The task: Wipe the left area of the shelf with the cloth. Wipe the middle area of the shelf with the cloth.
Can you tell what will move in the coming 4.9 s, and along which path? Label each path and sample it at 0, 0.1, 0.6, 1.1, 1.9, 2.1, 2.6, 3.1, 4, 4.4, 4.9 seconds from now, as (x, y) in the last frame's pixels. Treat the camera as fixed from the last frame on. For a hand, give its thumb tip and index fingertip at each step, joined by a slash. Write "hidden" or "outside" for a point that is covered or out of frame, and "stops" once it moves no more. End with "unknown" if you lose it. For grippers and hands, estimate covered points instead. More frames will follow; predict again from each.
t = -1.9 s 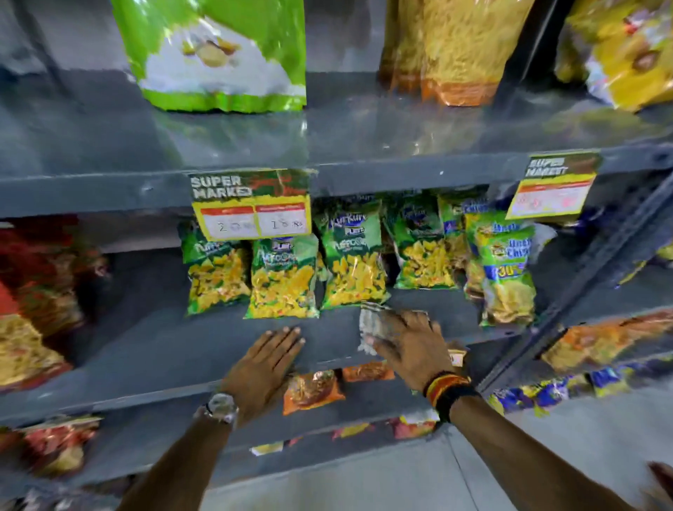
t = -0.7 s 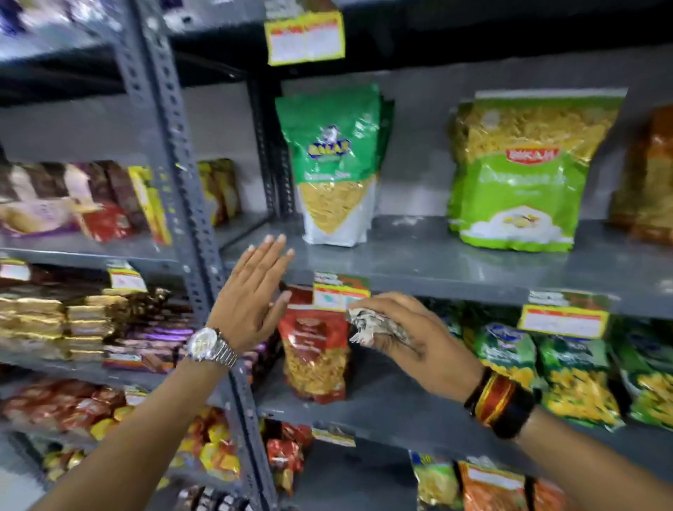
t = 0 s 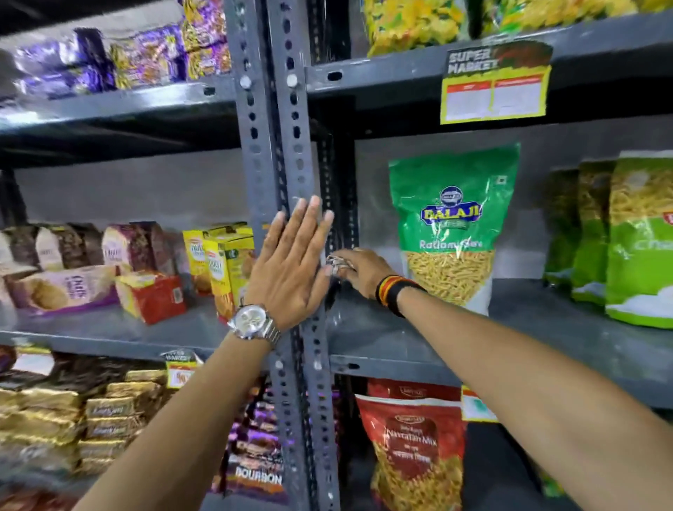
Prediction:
crumpled grey-white patterned cloth: (338, 262) (337, 261) (342, 286) (348, 280) (356, 298) (336, 309) (376, 312) (486, 315) (535, 314) (590, 326) (568, 286)
left hand: (328, 259)/(322, 211) (328, 259)/(322, 211) (328, 259)/(321, 210) (331, 259)/(319, 209) (330, 261)/(321, 210) (331, 260)/(321, 211) (331, 261)/(321, 211) (340, 266)/(326, 214) (452, 370)/(406, 319) (453, 369)/(409, 318) (502, 369)/(483, 341)
right hand: (338, 272)/(332, 258) (338, 269)/(332, 257) (337, 293)/(333, 285) (345, 285)/(341, 277) (359, 304)/(346, 292) (336, 319)/(328, 309) (379, 318)/(365, 302) (491, 323)/(468, 307) (547, 325)/(527, 304) (596, 336)/(570, 313) (573, 292)/(555, 272)

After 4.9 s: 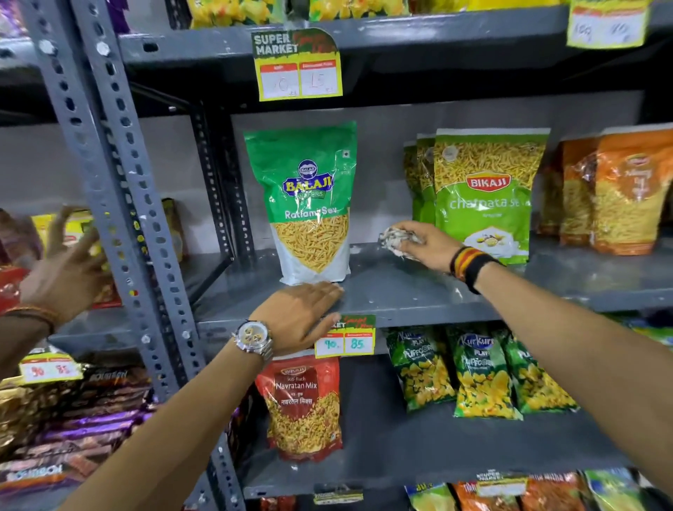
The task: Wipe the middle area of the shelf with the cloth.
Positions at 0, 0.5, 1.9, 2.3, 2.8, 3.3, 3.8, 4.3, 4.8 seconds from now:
crumpled grey-white patterned cloth: (397, 241) (364, 225) (406, 270) (395, 299) (450, 254) (495, 271) (448, 288) (510, 253) (506, 266)
left hand: (338, 311)/(335, 292) (339, 318)/(338, 289) (345, 324)/(337, 286) (344, 324)/(337, 286) (428, 317)/(401, 278) (433, 318)/(403, 278) (431, 320)/(401, 278) (510, 316)/(460, 280) (509, 314)/(464, 277)
right hand: (400, 245)/(391, 231) (365, 228)/(359, 221) (408, 279)/(393, 268) (400, 303)/(385, 292) (451, 261)/(441, 247) (500, 274)/(477, 262) (454, 293)/(435, 280) (518, 260)/(498, 247) (510, 269)/(492, 258)

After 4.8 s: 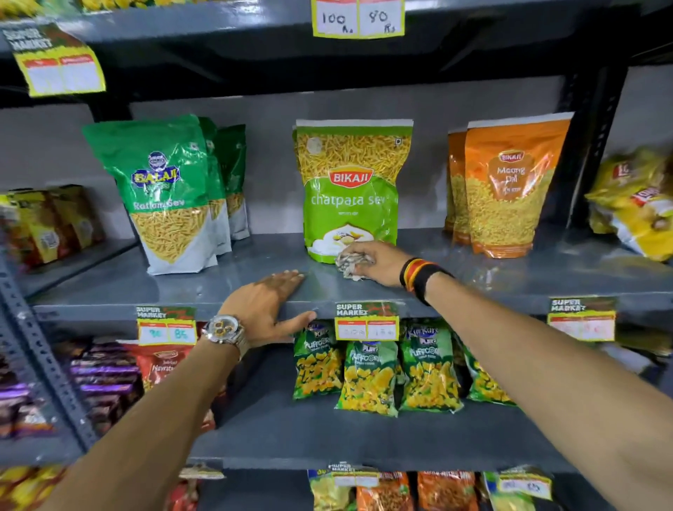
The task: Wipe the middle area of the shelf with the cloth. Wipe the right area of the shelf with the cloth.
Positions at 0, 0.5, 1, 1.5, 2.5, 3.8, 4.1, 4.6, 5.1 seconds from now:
crumpled grey-white patterned cloth: (353, 263) (378, 262) (438, 242) (424, 270) (399, 227) (446, 252) (410, 277) (405, 290) (509, 233)
left hand: (314, 313)/(301, 273) (310, 312)/(299, 273) (324, 305)/(313, 272) (365, 312)/(348, 269) (372, 308)/(355, 269) (373, 307)/(355, 270) (372, 309)/(354, 270) (372, 310)/(355, 269) (458, 305)/(426, 266)
right hand: (353, 267)/(343, 254) (375, 263)/(369, 250) (437, 247)/(428, 234) (429, 273)/(412, 262) (407, 229)/(403, 234) (448, 255)/(434, 244) (417, 276)/(401, 265) (415, 295)/(400, 284) (514, 240)/(499, 231)

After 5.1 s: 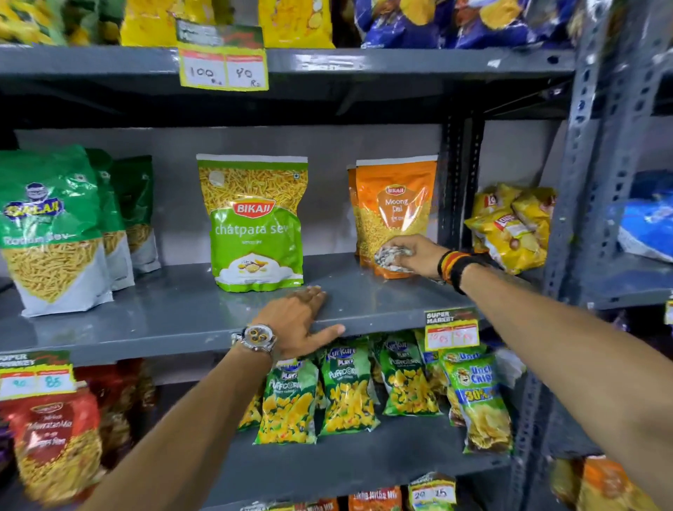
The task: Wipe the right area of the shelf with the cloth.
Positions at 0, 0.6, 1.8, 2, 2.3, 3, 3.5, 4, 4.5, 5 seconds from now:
crumpled grey-white patterned cloth: (392, 257) (409, 305) (438, 228) (426, 241) (431, 253) (469, 258) (468, 274) (444, 281) (433, 390) (394, 448)
left hand: (343, 325)/(322, 291) (370, 323)/(345, 287) (415, 317)/(392, 280) (413, 316)/(390, 280) (418, 315)/(392, 282) (402, 319)/(375, 283) (403, 321)/(374, 284) (382, 321)/(354, 289) (363, 424)/(354, 383) outside/(324, 478)
right hand: (396, 263)/(385, 256) (414, 308)/(396, 299) (436, 229)/(432, 226) (427, 244)/(425, 239) (430, 255)/(421, 248) (469, 261)/(461, 252) (467, 280)/(462, 274) (445, 285)/(437, 274) (436, 395)/(426, 379) (374, 472)/(370, 437)

